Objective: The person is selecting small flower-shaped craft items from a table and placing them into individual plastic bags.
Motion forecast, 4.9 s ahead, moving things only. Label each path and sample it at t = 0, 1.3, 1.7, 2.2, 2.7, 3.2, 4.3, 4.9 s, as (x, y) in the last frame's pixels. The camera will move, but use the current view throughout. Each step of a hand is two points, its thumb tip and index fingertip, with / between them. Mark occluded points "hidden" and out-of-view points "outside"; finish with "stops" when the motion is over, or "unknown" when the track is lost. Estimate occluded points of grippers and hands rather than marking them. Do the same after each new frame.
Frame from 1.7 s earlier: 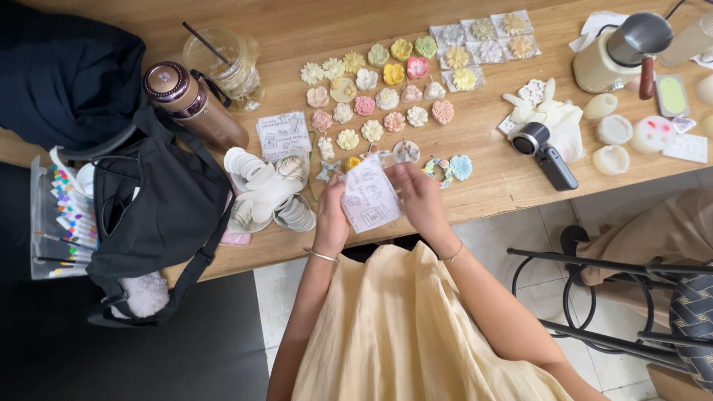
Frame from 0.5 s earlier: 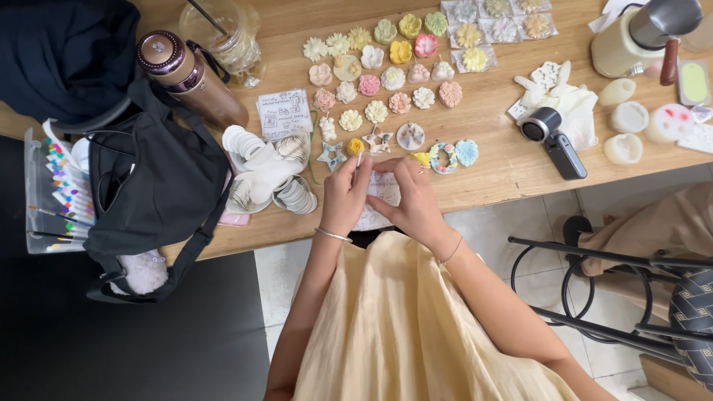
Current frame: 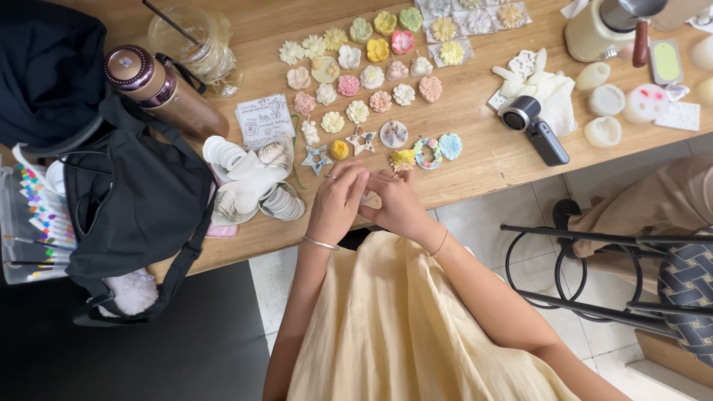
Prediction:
small printed clear plastic bag: (369, 198) (364, 212) (372, 217) (348, 194) (343, 191) (345, 191) (342, 192) (346, 180)
white layered craft flower: (404, 95) (404, 95) (404, 95) (404, 95) (404, 95) (408, 92) (415, 115) (412, 117)
left hand: (362, 174)/(363, 171) (368, 252)/(368, 175) (378, 255)/(382, 191) (367, 218)/(348, 170) (357, 209)/(337, 168) (358, 208)/(338, 167) (359, 212)/(339, 164) (364, 202)/(346, 154)
right hand: (359, 209)/(361, 190) (371, 246)/(357, 239) (387, 240)/(360, 228) (436, 138)/(430, 120) (406, 119)/(420, 88) (399, 115)/(415, 93) (441, 122)/(426, 91) (438, 115)/(413, 112)

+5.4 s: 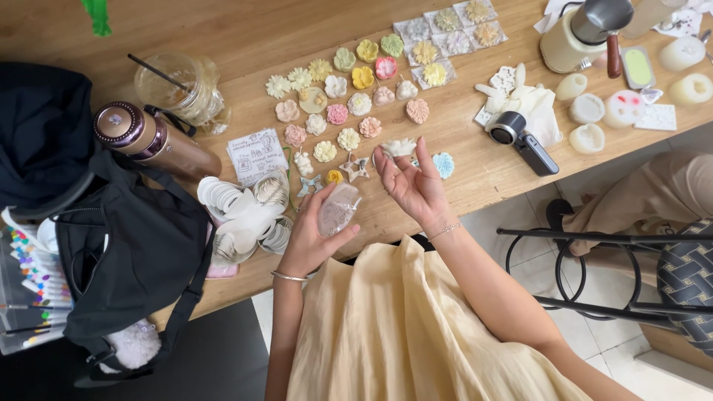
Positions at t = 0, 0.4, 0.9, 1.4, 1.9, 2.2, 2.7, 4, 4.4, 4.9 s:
right hand: (424, 141)/(387, 144) (422, 137)/(384, 138) (421, 148)/(389, 139) (425, 141)/(402, 134) (428, 141)/(397, 129) (433, 142)/(393, 147) (424, 141)/(382, 148) (391, 174)/(398, 144) (391, 172)/(412, 141) (429, 147)/(410, 131)

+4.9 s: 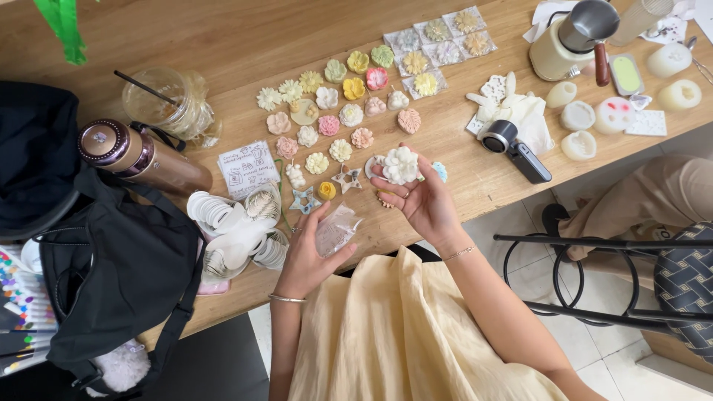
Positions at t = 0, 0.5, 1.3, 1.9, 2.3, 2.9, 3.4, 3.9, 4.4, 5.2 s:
white layered craft flower: (400, 165) (408, 163) (411, 186) (413, 187) (400, 194) (396, 172) (406, 169) (403, 163) (394, 176) (369, 200)
left hand: (353, 246)/(326, 201) (354, 245)/(326, 199) (355, 245)/(329, 200) (355, 246)/(328, 201) (355, 247)/(327, 203) (356, 248)/(330, 203) (357, 247)/(329, 203) (356, 247)/(331, 204) (359, 241)/(327, 193) (359, 238)/(312, 183)
right hand: (423, 160)/(403, 145) (428, 158)/(396, 163) (416, 162)/(393, 173) (429, 160)/(401, 174) (423, 183)/(393, 167) (417, 167)/(393, 152) (434, 160)/(407, 150) (426, 159)/(397, 159) (413, 173)/(397, 178) (382, 211)/(375, 186)

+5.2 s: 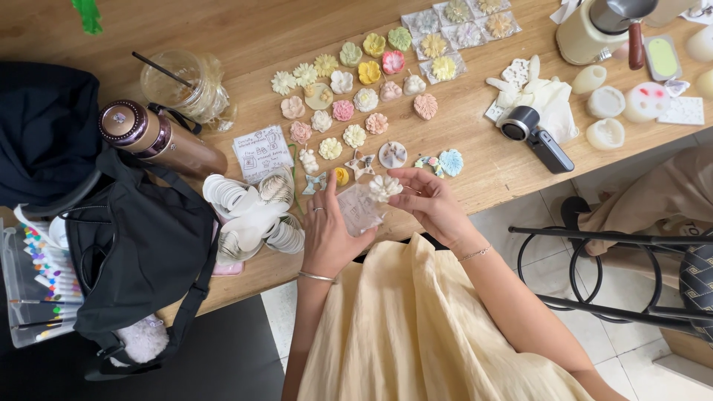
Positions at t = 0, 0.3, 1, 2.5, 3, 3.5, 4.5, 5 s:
small printed clear plastic bag: (360, 208) (367, 210) (375, 218) (374, 192) (372, 196) (370, 194) (392, 199) (403, 202)
white layered craft flower: (384, 188) (380, 185) (378, 190) (388, 179) (374, 188) (367, 190) (391, 213) (403, 208)
left hand: (373, 227)/(328, 169) (375, 233)/(337, 167) (380, 243)/(355, 175) (343, 187)/(315, 168) (355, 193)/(359, 178) (328, 177)/(358, 169) (352, 184)/(368, 173) (395, 195)/(393, 190)
right hand: (398, 200)/(391, 174) (399, 191)/(389, 174) (388, 207)/(382, 174) (410, 188)/(406, 167) (407, 183)/(392, 181) (406, 189)/(388, 185) (421, 176)/(420, 173) (425, 177)/(421, 170)

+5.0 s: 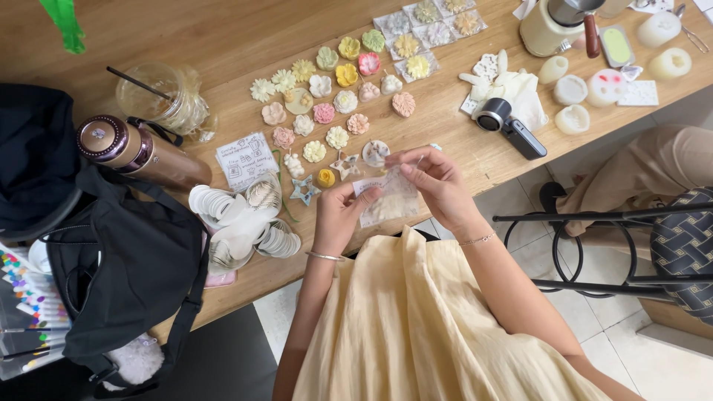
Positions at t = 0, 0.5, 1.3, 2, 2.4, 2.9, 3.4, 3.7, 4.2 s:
small printed clear plastic bag: (387, 197) (383, 191) (382, 191) (372, 187) (380, 184) (390, 182) (391, 182) (388, 173) (403, 171)
white layered craft flower: (388, 204) (383, 202) (383, 202) (382, 197) (382, 192) (392, 187) (392, 183) (392, 168) (408, 170)
left hand: (379, 192)/(376, 186) (369, 185)/(371, 183) (381, 204)/(354, 159) (375, 201)/(370, 177) (362, 187)/(364, 174) (384, 194)/(348, 161) (395, 191)/(388, 169) (383, 176)/(362, 149) (406, 185)/(379, 154)
right hand: (405, 171)/(401, 165) (397, 184)/(404, 134) (399, 171)/(399, 171) (394, 173)/(392, 181) (398, 167)/(397, 176) (414, 163)/(412, 169) (417, 159)/(410, 159) (407, 173)/(402, 152) (429, 169)/(423, 153)

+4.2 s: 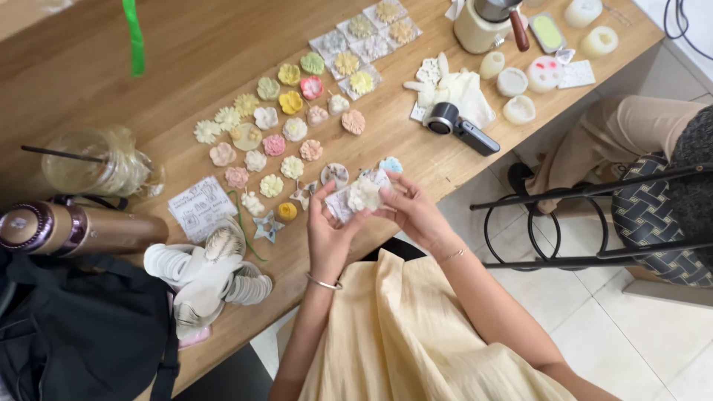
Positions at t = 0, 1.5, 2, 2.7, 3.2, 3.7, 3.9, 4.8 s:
small printed clear plastic bag: (359, 196) (359, 205) (355, 202) (359, 196) (355, 193) (367, 182) (374, 163) (401, 49)
white layered craft flower: (363, 195) (361, 204) (358, 201) (361, 194) (357, 192) (368, 181) (376, 162) (402, 47)
left hand: (364, 211)/(332, 183) (355, 225)/(343, 196) (356, 225)/(341, 189) (339, 199)/(327, 197) (327, 191)/(328, 195) (339, 178)/(323, 171) (348, 165)/(335, 160) (331, 186)/(334, 186)
right hand: (384, 191)/(376, 174) (396, 185)/(389, 183) (392, 181)/(387, 173) (382, 185)/(371, 178) (382, 178)/(371, 179) (395, 169)/(381, 173) (403, 163)/(390, 161) (410, 45)/(411, 50)

